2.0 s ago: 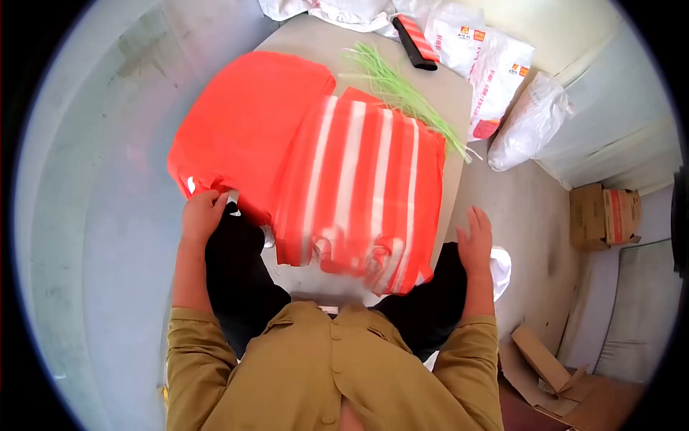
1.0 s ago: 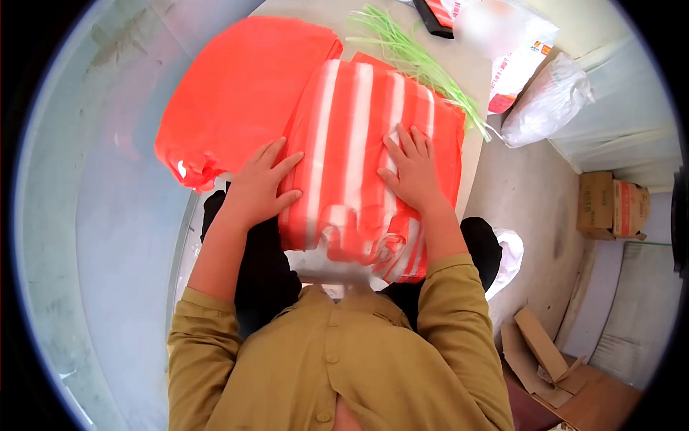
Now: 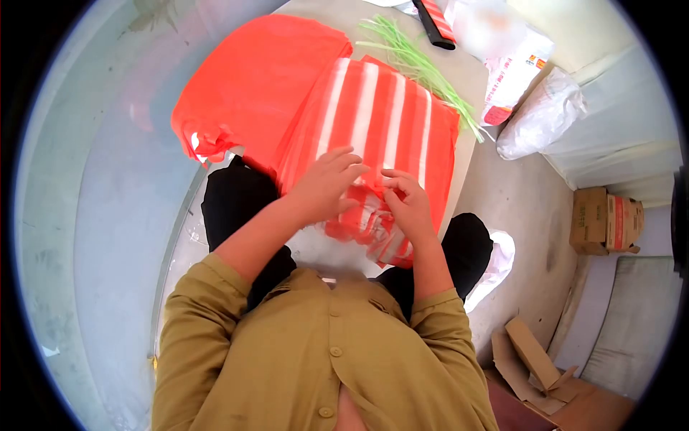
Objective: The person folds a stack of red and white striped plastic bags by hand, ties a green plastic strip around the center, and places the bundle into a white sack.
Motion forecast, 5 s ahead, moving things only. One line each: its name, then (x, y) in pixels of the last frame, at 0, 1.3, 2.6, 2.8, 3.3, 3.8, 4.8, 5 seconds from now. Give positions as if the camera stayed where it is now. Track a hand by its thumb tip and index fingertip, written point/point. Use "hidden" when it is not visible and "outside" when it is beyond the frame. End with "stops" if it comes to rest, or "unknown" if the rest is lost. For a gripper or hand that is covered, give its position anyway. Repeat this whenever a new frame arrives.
red and white striped plastic bag bundle: (371, 145) (369, 141) (362, 138) (364, 141) (373, 132) (374, 132) (380, 146) (383, 148)
left hand: (352, 197)/(365, 171) (351, 204)/(348, 183) (275, 188)/(281, 178) (284, 182)/(287, 171) (326, 179)/(325, 160) (337, 180)/(349, 154) (368, 188)/(367, 179) (370, 184)/(369, 182)
right hand: (386, 191)/(382, 185) (388, 181)/(385, 175) (340, 173)/(337, 157) (345, 173)/(339, 160) (393, 163)/(391, 154) (398, 184)/(398, 175) (446, 209)/(442, 200) (452, 216)/(447, 208)

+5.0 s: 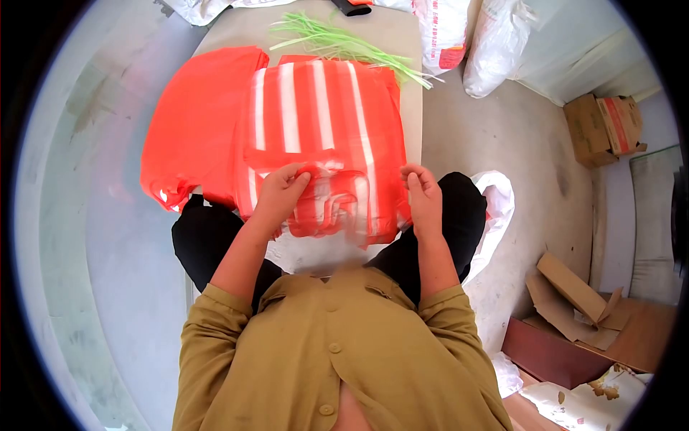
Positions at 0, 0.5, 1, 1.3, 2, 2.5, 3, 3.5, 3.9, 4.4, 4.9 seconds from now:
red and white striped plastic bag bundle: (320, 135) (322, 131) (327, 125) (331, 125) (332, 127) (322, 123) (313, 123) (309, 117) (307, 113) (304, 118) (304, 120)
left hand: (308, 175)/(310, 172) (304, 172)/(309, 175) (303, 173)/(305, 177) (305, 174)/(309, 177) (358, 170)/(365, 157) (343, 157)/(334, 141) (334, 166)/(330, 143) (325, 174)/(320, 137) (297, 163)/(299, 125) (301, 190)/(300, 156) (301, 183)/(302, 175)
right hand: (410, 174)/(404, 168) (406, 155)/(401, 142) (341, 185)/(343, 169) (355, 179)/(358, 175) (371, 193)/(372, 179) (340, 194)/(335, 170) (350, 178)/(345, 159) (334, 157)/(332, 144) (325, 156)/(325, 149) (313, 164)/(314, 158) (339, 191)/(328, 186)

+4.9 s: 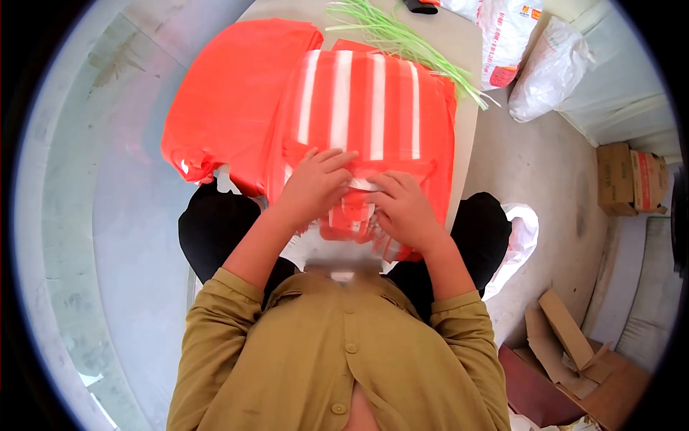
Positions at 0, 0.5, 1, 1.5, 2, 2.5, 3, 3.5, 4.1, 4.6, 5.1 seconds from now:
red and white striped plastic bag bundle: (360, 121) (361, 122) (361, 115) (361, 112) (362, 107) (360, 132) (355, 120) (361, 119) stops
left hand: (343, 188)/(347, 180) (334, 190)/(352, 179) (352, 172)/(345, 167) (343, 184)/(354, 169) (335, 170)/(353, 152) (325, 188)/(334, 160) (307, 151)/(296, 152) (299, 151)/(291, 135) (293, 143)/(291, 139) (292, 140)/(291, 137) (291, 136)/(292, 135)
right hand: (382, 205)/(374, 199) (373, 200)/(369, 192) (374, 171)/(373, 162) (376, 180)/(366, 165) (383, 172)/(373, 158) (389, 186)/(376, 177) (384, 147)/(377, 141) (421, 169)/(430, 147) (425, 155)/(423, 153) stops

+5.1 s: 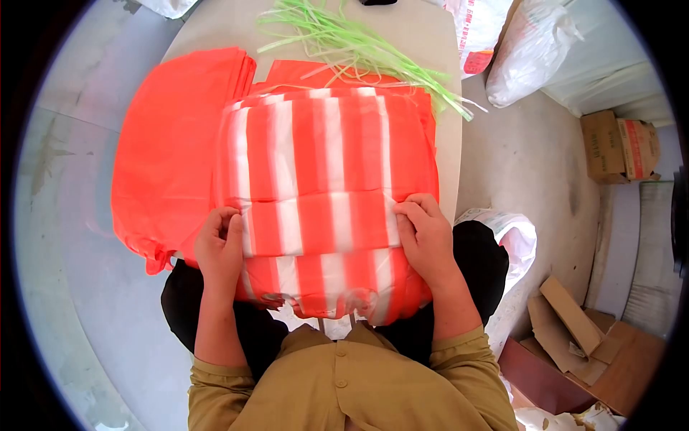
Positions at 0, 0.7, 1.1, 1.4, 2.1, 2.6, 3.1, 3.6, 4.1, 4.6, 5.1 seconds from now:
red and white striped plastic bag bundle: (317, 176) (312, 178) (308, 179) (308, 179) (311, 181) (313, 212) (316, 198) (319, 197) (312, 198) (316, 196) (330, 211)
left hand: (234, 217)/(235, 214) (237, 264)/(245, 237) (234, 260)/(250, 238) (234, 257)/(249, 235) (236, 256)/(249, 233) (236, 263)/(240, 252) (238, 213)/(226, 188) (234, 215)/(224, 190) (241, 230)/(225, 192) (245, 242)/(263, 214) (236, 227)/(240, 205)
right hand: (401, 215)/(399, 208) (400, 248)/(398, 209) (401, 246)/(396, 211) (403, 244)/(397, 217) (412, 240)/(398, 218) (418, 249)/(410, 239) (406, 195)/(411, 177) (414, 193)/(416, 180) (405, 226)/(406, 198) (409, 230)/(390, 206) (423, 221)/(414, 207)

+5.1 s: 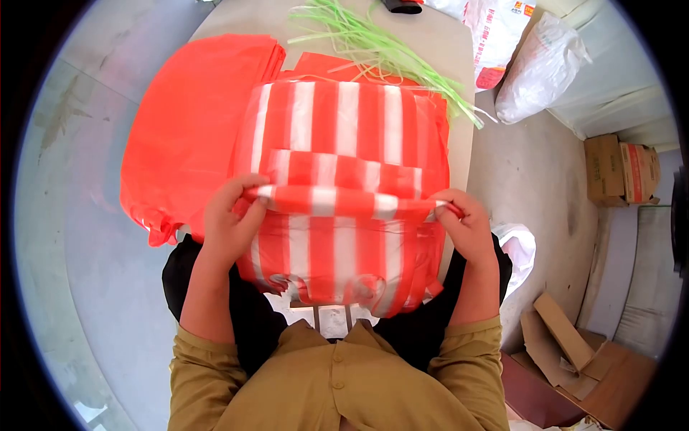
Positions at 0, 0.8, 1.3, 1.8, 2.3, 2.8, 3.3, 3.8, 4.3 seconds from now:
red and white striped plastic bag bundle: (350, 194) (358, 180) (356, 184) (353, 187) (350, 185) (359, 197) (391, 191) (361, 216) (356, 206)
left hand: (254, 201)/(262, 179) (323, 213)/(338, 165) (318, 199)/(337, 165) (318, 191)/(335, 168) (297, 179)/(308, 161) (321, 193)/(333, 174) (333, 240)/(334, 226) (357, 263)/(323, 203) (354, 268)/(343, 210)
right hand: (435, 213)/(428, 199) (373, 213)/(375, 170) (369, 216)/(369, 172) (373, 205)/(365, 175) (388, 199)/(381, 178) (396, 206)/(388, 190) (479, 194)/(508, 162) (372, 238)/(372, 189) (422, 196)/(423, 179)

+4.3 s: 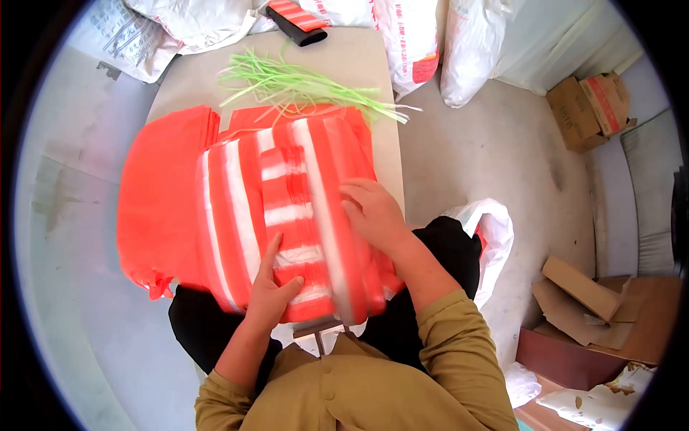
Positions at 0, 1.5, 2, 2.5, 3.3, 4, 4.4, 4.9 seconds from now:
red and white striped plastic bag bundle: (291, 228) (261, 230) (259, 226) (272, 237) (267, 236) (255, 239) stops
green plastic strip: hidden (292, 162) (279, 205) (271, 249) (263, 237) (270, 222) (239, 219) (261, 233)
left hand: (302, 281)/(282, 235) (272, 290)/(253, 244) (263, 295)/(242, 244) (273, 291)/(250, 232) (243, 257)/(235, 230) (239, 237)/(240, 242) (247, 254)/(249, 251) (253, 241)/(249, 222)
right hand: (345, 204)/(344, 188) (348, 190)/(349, 174) (282, 223)/(278, 216) (298, 239)/(288, 230) (303, 223)/(309, 221) (284, 220)/(275, 225) (255, 237)/(242, 229) (255, 237)/(253, 231)

